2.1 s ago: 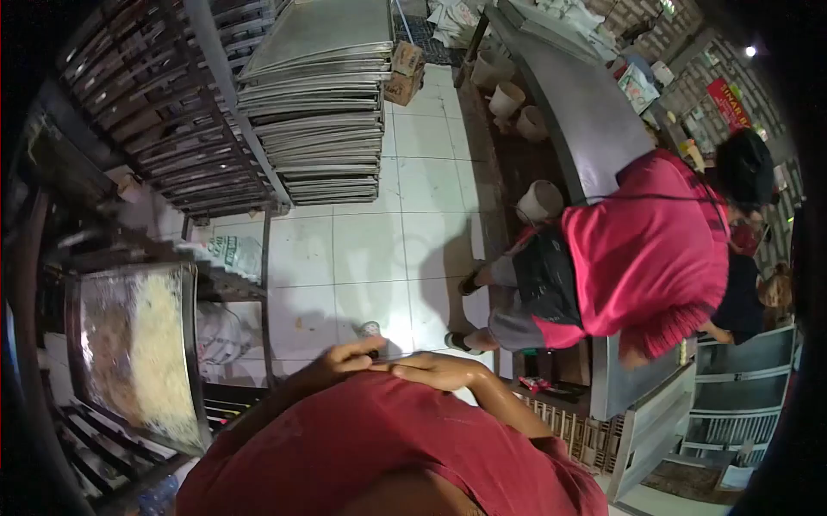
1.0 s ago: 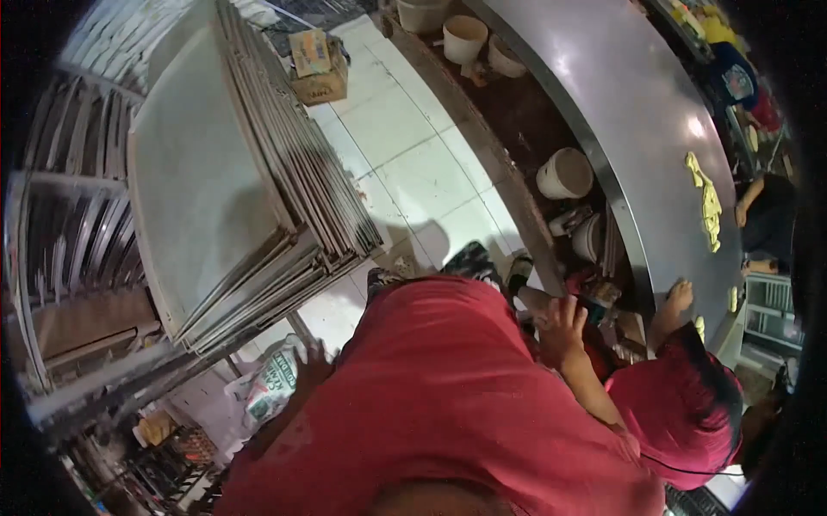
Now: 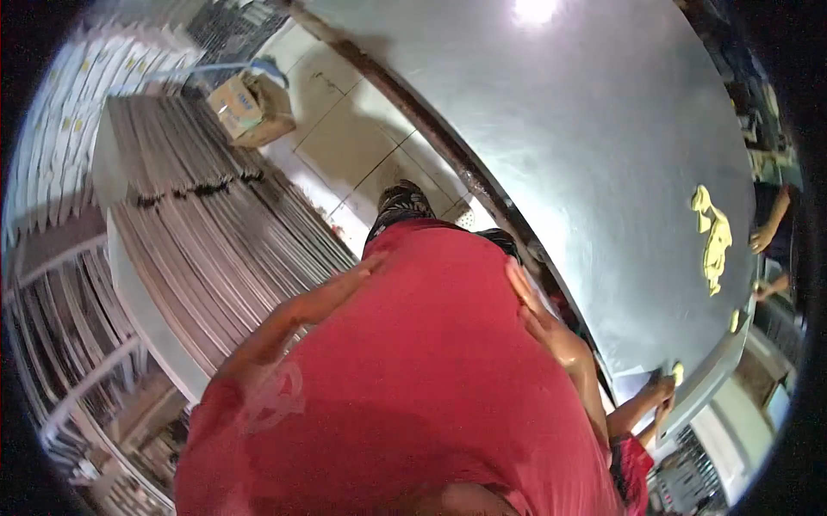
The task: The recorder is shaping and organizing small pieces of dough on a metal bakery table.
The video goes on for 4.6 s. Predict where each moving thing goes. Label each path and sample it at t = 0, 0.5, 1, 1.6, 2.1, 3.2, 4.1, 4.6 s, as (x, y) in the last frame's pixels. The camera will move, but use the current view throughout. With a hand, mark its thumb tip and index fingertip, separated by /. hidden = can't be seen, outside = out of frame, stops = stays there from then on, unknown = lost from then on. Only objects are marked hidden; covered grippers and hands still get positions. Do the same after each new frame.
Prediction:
small yellow dough ball: hidden hidden hidden (692, 195) (605, 148) (557, 76) (520, 89) (503, 96)
small yellow dough ball: hidden hidden hidden hidden (626, 164) (632, 150) (619, 190) (623, 199)
left hand: (366, 271)/(390, 265) (329, 72)/(391, 65) (421, 106)/(443, 98) (521, 144)/(535, 131) (521, 148)/(526, 133) (545, 61)/(546, 54) (488, 121)/(493, 118) (488, 108)/(499, 100)
right hand: (519, 308)/(501, 270) (419, 274)/(442, 238) (504, 251)/(524, 244) (683, 190)/(695, 198) (596, 159)/(595, 158) (602, 167)/(605, 158) (544, 195)/(551, 188) (579, 225)/(591, 209)

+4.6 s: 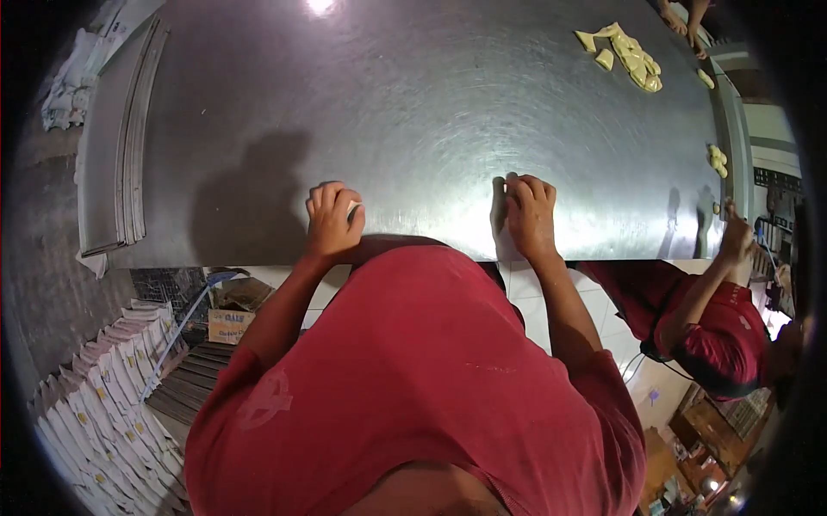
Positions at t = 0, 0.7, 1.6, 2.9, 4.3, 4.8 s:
small yellow dough ball: (507, 187) (521, 198) (521, 198) hidden hidden hidden
left hand: (361, 208)/(359, 193) (375, 307)/(394, 290) (341, 321)/(371, 298) (312, 209)/(309, 203) (303, 160)/(303, 155) (311, 176)/(311, 174)
right hand: (512, 201)/(508, 182) (450, 340)/(425, 298) (489, 349)/(479, 305) (521, 181)/(529, 173) (550, 164)/(550, 157) (532, 174)/(532, 171)

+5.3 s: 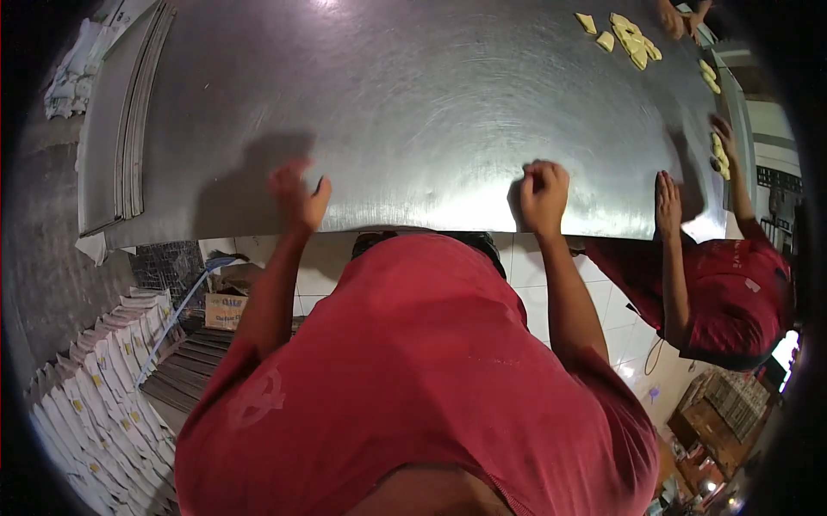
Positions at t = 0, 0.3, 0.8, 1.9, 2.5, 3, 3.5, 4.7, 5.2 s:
small yellow dough ball: hidden (325, 154) (430, 160) hidden (465, 137) (465, 137) (465, 137) (467, 134) (554, 107)
small yellow dough ball: hidden (527, 165) hidden hidden (484, 135) (484, 135) (484, 135) (483, 133) (552, 120)
small yellow dough ball: hidden hidden (599, 24) (456, 101) (347, 163) hidden hidden (451, 136) (549, 91)
small yellow dough ball: hidden hidden (618, 42) (479, 123) hidden hidden hidden hidden hidden
left hand: (317, 175)/(310, 159) (328, 158)/(318, 135) (371, 161)/(358, 121) (444, 112)/(443, 101) (336, 134)/(331, 128) (338, 120)/(341, 111) (340, 122)/(342, 116) (450, 143)/(443, 111) (362, 145)/(349, 116)
right hand: (530, 175)/(530, 168) (523, 167)/(534, 147) (438, 173)/(425, 149) (455, 144)/(460, 108) (559, 148)/(568, 142) (569, 130)/(571, 125) (551, 122)/(551, 119) (477, 143)/(466, 108) (540, 101)/(549, 84)

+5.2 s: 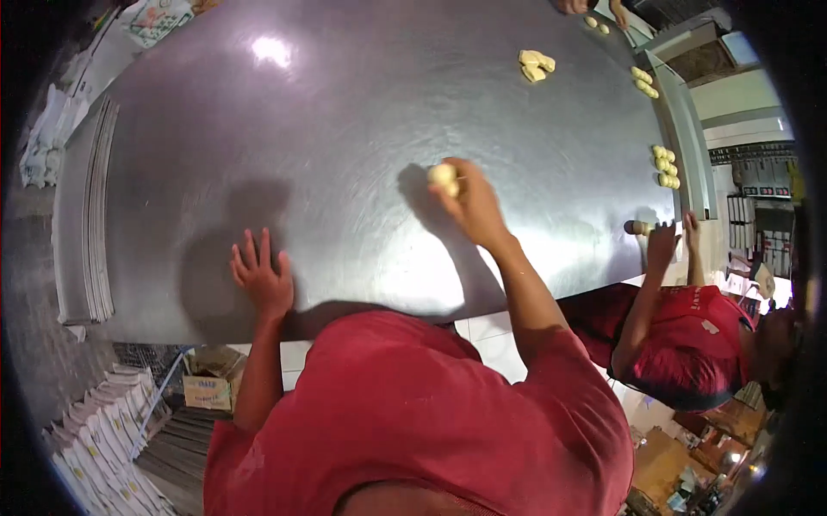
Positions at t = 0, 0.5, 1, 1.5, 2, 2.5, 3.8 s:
small yellow dough ball: (451, 188) (505, 170) stops
small yellow dough ball: (452, 202) (519, 175) stops
small yellow dough ball: (442, 174) (491, 162) stops
small yellow dough ball: (532, 72) (531, 73) (462, 80) (272, 272) hidden hidden (295, 248)
left hand: (281, 255)/(265, 230) (275, 260)/(260, 235) (274, 261)/(259, 237) (300, 263)/(300, 254) (284, 246)/(277, 246) (270, 240)/(269, 236) (295, 261)/(287, 236)
right hand: (434, 187)/(444, 164) (514, 79)/(540, 72) (467, 81)/(470, 86) (366, 274)/(363, 253) (413, 220)/(419, 210) (411, 212)/(414, 207) (387, 255)/(397, 225)

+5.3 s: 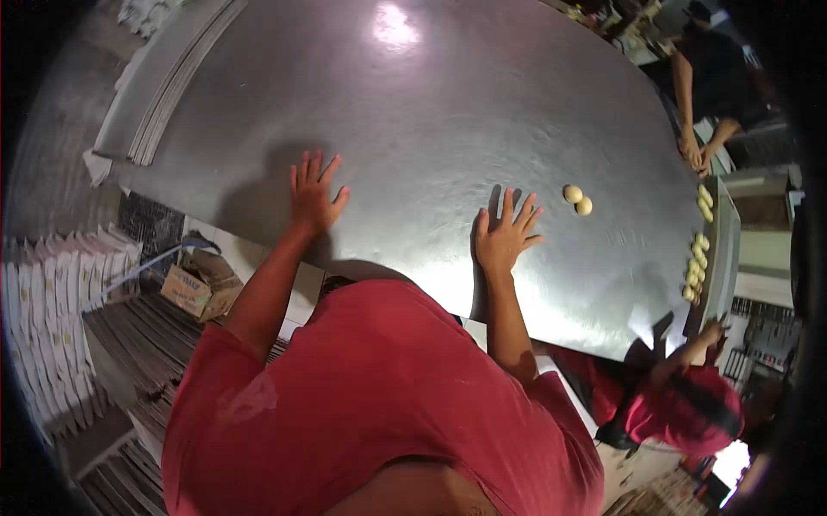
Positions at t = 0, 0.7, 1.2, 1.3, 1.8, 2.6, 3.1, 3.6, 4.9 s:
left hand: (342, 190)/(338, 158) (345, 188)/(337, 164) (257, 199)/(254, 170) (235, 189)/(231, 162) (228, 180)/(218, 152) (260, 112)/(242, 98) (188, 193)/(178, 177) (239, 196)/(236, 166) (321, 239)/(333, 222)
right hand: (486, 213)/(511, 192) (491, 215)/(507, 196) (480, 216)/(509, 216) (444, 215)/(478, 211) (405, 213)/(445, 207) (400, 212)/(441, 207) unknown

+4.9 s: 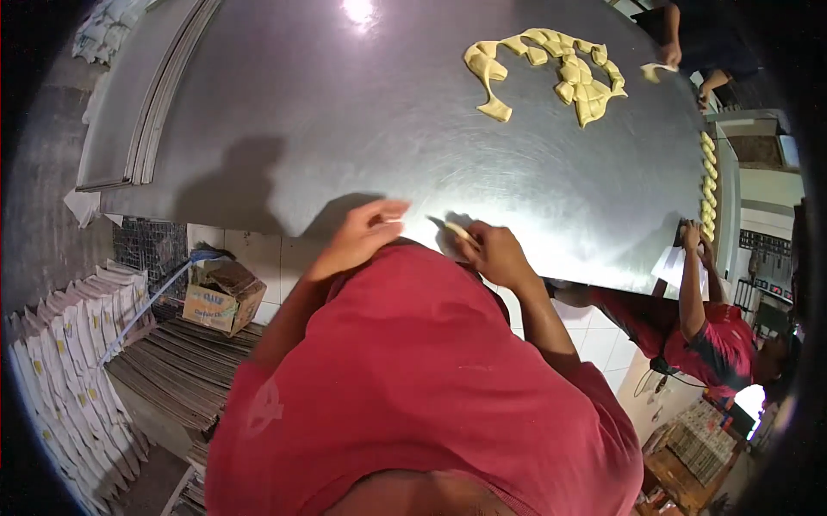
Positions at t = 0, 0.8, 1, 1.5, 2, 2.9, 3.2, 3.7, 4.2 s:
small yellow dough ball: (455, 228) hidden hidden hidden hidden (417, 184) stops
small yellow dough ball: (470, 240) hidden hidden hidden hidden (438, 186) stops
small yellow dough piece: (495, 110) (495, 110) (495, 110) (495, 110) (495, 110) (483, 110) (479, 110) (353, 154) hidden
left hand: (399, 224)/(406, 203) (316, 208)/(308, 198) (356, 146)/(352, 138) (353, 147)/(357, 140) (344, 163)/(341, 148) (348, 201)/(347, 166) (344, 224)/(348, 198) (366, 165)/(367, 143) (364, 145)/(363, 138)
right hand: (463, 243)/(470, 241) (502, 224)/(508, 213) (495, 168)/(506, 163) (487, 166)/(489, 163) (483, 190)/(482, 182) (472, 81)/(485, 60) (479, 128)/(486, 122) (451, 207)/(457, 184) (494, 175)/(501, 170)

